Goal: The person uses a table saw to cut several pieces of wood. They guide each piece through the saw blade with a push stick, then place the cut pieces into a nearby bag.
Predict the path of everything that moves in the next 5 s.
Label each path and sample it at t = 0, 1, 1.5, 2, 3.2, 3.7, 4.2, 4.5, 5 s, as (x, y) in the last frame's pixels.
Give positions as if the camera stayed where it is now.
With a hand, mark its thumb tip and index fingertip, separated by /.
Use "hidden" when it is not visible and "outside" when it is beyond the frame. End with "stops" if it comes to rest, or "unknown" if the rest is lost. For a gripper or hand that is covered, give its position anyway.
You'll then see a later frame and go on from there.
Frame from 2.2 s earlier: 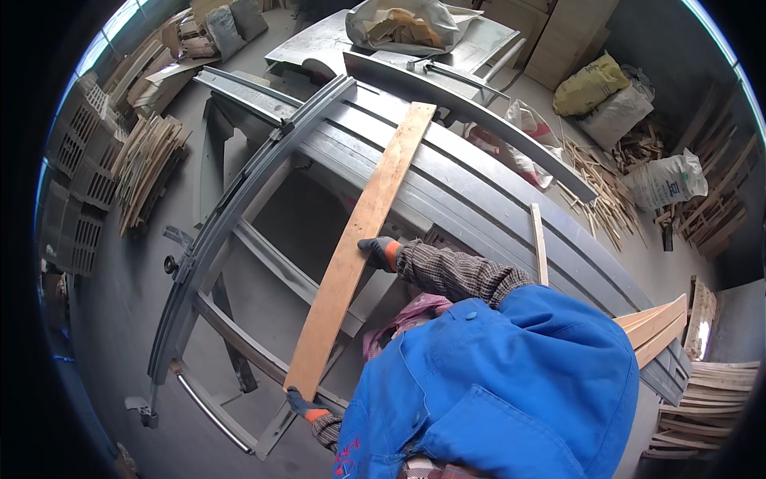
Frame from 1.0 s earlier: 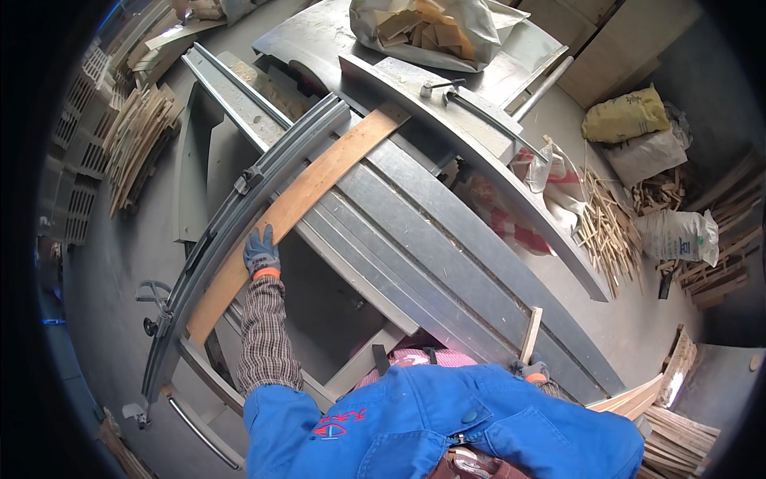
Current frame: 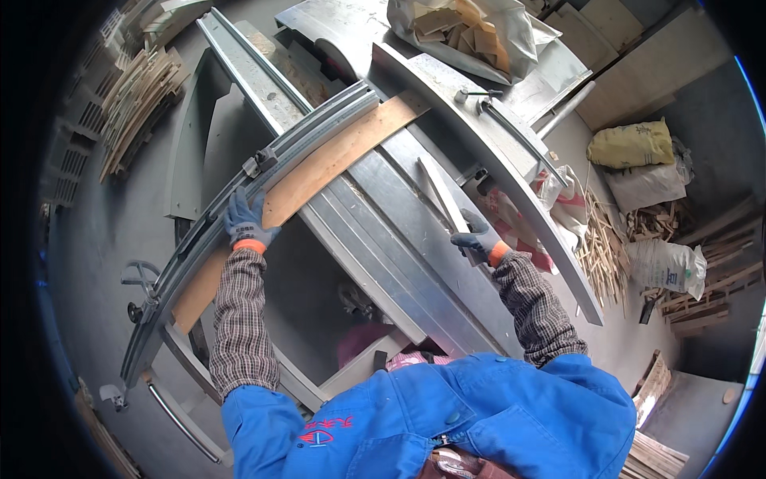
long wooden plank: (287, 194) (278, 179) (257, 158) (254, 148) (278, 184) (285, 177) (275, 165) (265, 155) (265, 156)
thin wooden push stick: (445, 200) (426, 127) (384, 100) (406, 141) (447, 195) (424, 132) (408, 113) (394, 103) (401, 97)
metal sliding saw table with crosscut fence: (375, 216) (363, 199) (339, 175) (338, 160) (367, 200) (364, 200) (355, 185) (343, 174) (352, 168)
left hand: (277, 229)/(259, 191) (275, 208)/(254, 174) (255, 181)/(237, 154) (254, 168)/(237, 141) (256, 217)/(260, 221) (265, 203)/(270, 207) (254, 192)/(258, 198) (245, 180)/(249, 186) (253, 172)/(257, 176)
right hand: (452, 237)/(454, 219) (439, 158)/(439, 147) (402, 128)/(406, 119) (424, 178)/(432, 162) (460, 234)/(465, 219) (438, 161)/(441, 149) (425, 145)/(429, 133) (411, 132)/(417, 121) (414, 125)/(421, 114)

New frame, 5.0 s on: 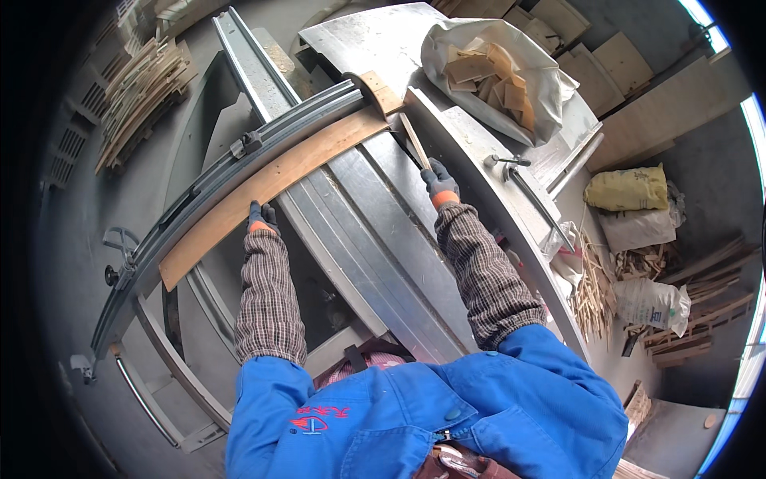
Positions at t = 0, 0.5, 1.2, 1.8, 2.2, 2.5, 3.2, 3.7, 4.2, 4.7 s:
long wooden plank: (266, 183) (257, 192) (255, 190) (256, 189) (291, 224) (310, 232) (296, 208) (298, 192) (282, 177) (286, 174)
thin wooden push stick: (415, 145) (420, 212) (402, 196) (386, 183) (454, 227) (480, 219) (446, 235) (431, 180) (414, 154) (412, 153)
left hand: (253, 199)/(256, 203) (245, 207)/(247, 211) (242, 206)/(243, 210) (242, 207)/(243, 210) (272, 246)/(274, 248) (280, 257)/(285, 258) (259, 245)/(267, 243) (259, 228)/(266, 227) (245, 209)/(252, 209) (248, 205)/(255, 207)
right hand: (422, 171)/(429, 159) (431, 251)/(437, 235) unknown

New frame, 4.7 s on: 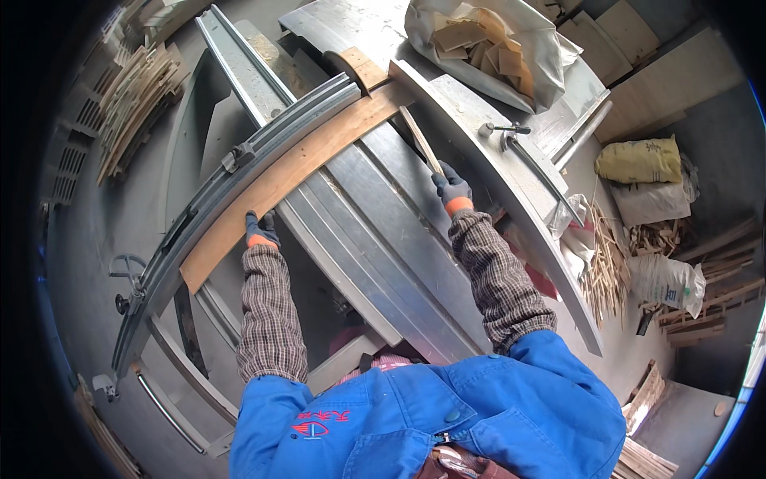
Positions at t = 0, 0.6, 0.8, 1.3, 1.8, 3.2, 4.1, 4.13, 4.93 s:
long wooden plank: (287, 172) (277, 165) (264, 168) (289, 191) (307, 194) (286, 158) (289, 182) (286, 188) (331, 199)
thin wooden push stick: (421, 143) (410, 130) (404, 124) (437, 187) (437, 184) (410, 130) (426, 177) (427, 178) (445, 203)
metal sliding saw table with crosscut fence: (356, 204) (346, 194) (340, 190) (347, 197) (347, 197) (346, 194) (343, 200) stops
left hand: (250, 209)/(258, 209) (241, 199)/(248, 200) (240, 192)/(245, 194) (258, 221)/(265, 219) (263, 248)/(264, 247) (243, 201)/(247, 203) (248, 219)/(250, 218) (253, 221)/(255, 221) (328, 229)/(316, 201)
right hand: (433, 176)/(438, 164) (421, 162)/(426, 152) (415, 154)/(421, 143) (446, 226)/(452, 211) (448, 221)/(453, 205) (421, 164)/(428, 150) (429, 224)/(439, 206) (434, 226)/(444, 208) (455, 243)/(463, 225)

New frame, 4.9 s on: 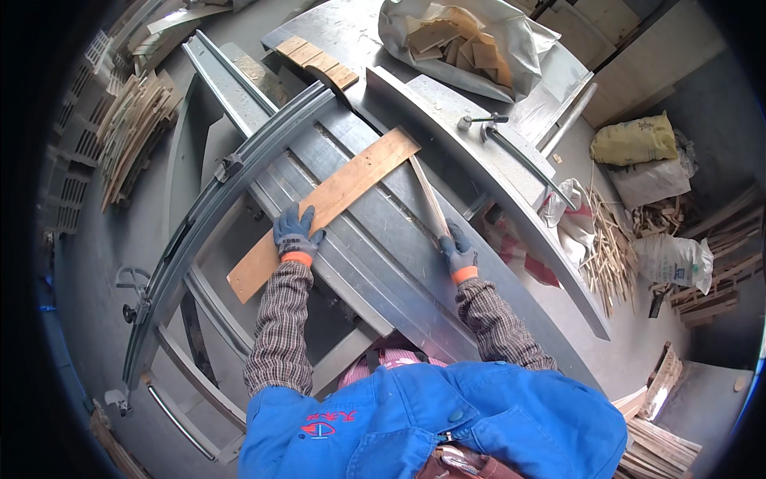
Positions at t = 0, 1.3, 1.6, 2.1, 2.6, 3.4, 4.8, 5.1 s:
long wooden plank: (323, 204) (295, 145) (289, 142) (276, 152) (275, 154) (319, 173) (292, 146) (289, 148)
thin wooden push stick: (430, 199) (393, 126) (387, 124) (387, 127) (397, 150) (437, 184) (386, 129) (392, 135)
metal sliding saw table with crosscut fence: (346, 212) (343, 195) (341, 190) (338, 189) (340, 199) (364, 227) (344, 187) (344, 190)
left hand: (322, 231)/(309, 206) (298, 161)/(290, 145) (295, 158)/(287, 142) (293, 159)/(284, 143) (293, 161)/(285, 145) (339, 178)/(334, 157) (322, 135)/(300, 106) (322, 136)/(300, 106)
right hand: (442, 237)/(449, 219) (407, 155)/(413, 143) (401, 153)/(408, 139) (397, 160)/(405, 147) (410, 190)/(418, 174) (451, 228)/(457, 210) (399, 162)/(406, 148) (404, 168)/(411, 153)

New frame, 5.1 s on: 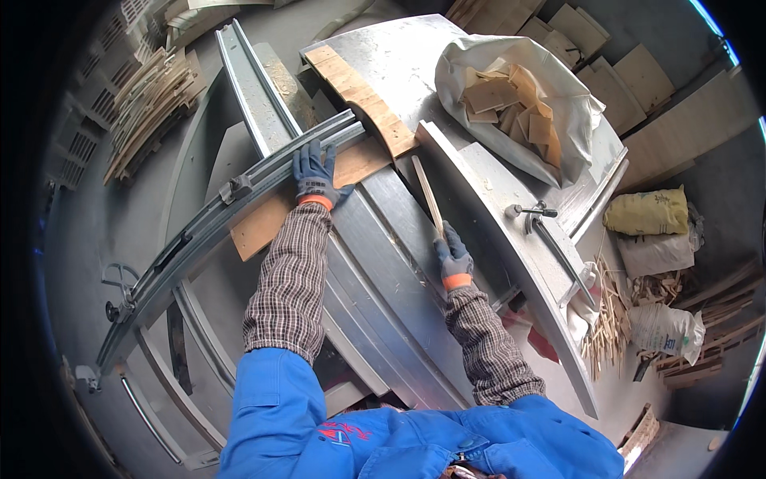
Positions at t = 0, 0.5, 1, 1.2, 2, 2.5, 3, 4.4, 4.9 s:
long wooden plank: (310, 189) (317, 200) (336, 223) (364, 214) (347, 178) (321, 180) (319, 216) (403, 357) (402, 256)
thin wooden push stick: (429, 200) (442, 220) (464, 253) (465, 257) (429, 200) (420, 193) (446, 267) (490, 376) (491, 395)
metal sliding saw table with crosscut fence: (363, 243) (369, 254) (380, 280) (383, 283) (364, 248) (358, 240) (363, 250) (363, 250) (363, 224)
left hand: (350, 183)/(330, 143) (353, 197)/(338, 158) (344, 247)/(337, 218) (372, 235)/(366, 203) (358, 192)/(347, 157) (349, 183)/(339, 152) (343, 227)/(336, 195) (407, 361)/(393, 329) (258, 379)/(232, 381)
right hand: (437, 240)/(446, 224) (449, 264)/(458, 247) (472, 297)/(480, 279) (474, 301)/(481, 283) (441, 244)/(447, 227) (433, 236)/(440, 218) (457, 311)/(465, 292) (487, 410)/(502, 397) (448, 403)/(460, 387)

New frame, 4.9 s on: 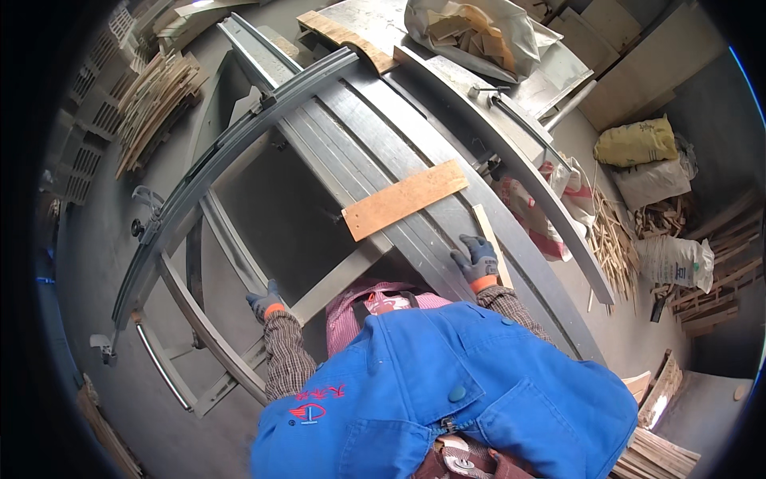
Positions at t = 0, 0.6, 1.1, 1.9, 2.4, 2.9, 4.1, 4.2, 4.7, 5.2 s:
thin wooden push stick: (492, 244) (408, 160) stops
metal sliding saw table with crosscut fence: (365, 150) (356, 147) (334, 124) (304, 87) (297, 93) (302, 99) (308, 100) stops
bunch of small cut wood blocks: (328, 28) (328, 28) (328, 28) (328, 28) (328, 28) (316, 22) (341, 22) (346, 32) (350, 31) outside
left hand: (270, 286)/(245, 295) (265, 286)/(240, 300) (245, 242)/(222, 254) (218, 180)/(197, 193) (209, 166)/(188, 176) (209, 163)/(190, 172) (213, 155)/(197, 168) (213, 151)/(197, 165) (211, 159)/(193, 171) (217, 154)/(198, 167)
right hand: (452, 257)/(461, 240) (368, 247)/(377, 242) (333, 201)/(344, 198) (293, 135)/(302, 134) (287, 35)/(295, 33) (308, 26)/(327, 15) (332, 31)/(346, 10) (336, 38)/(349, 17) (342, 36)/(352, 16) (382, 2)/outside

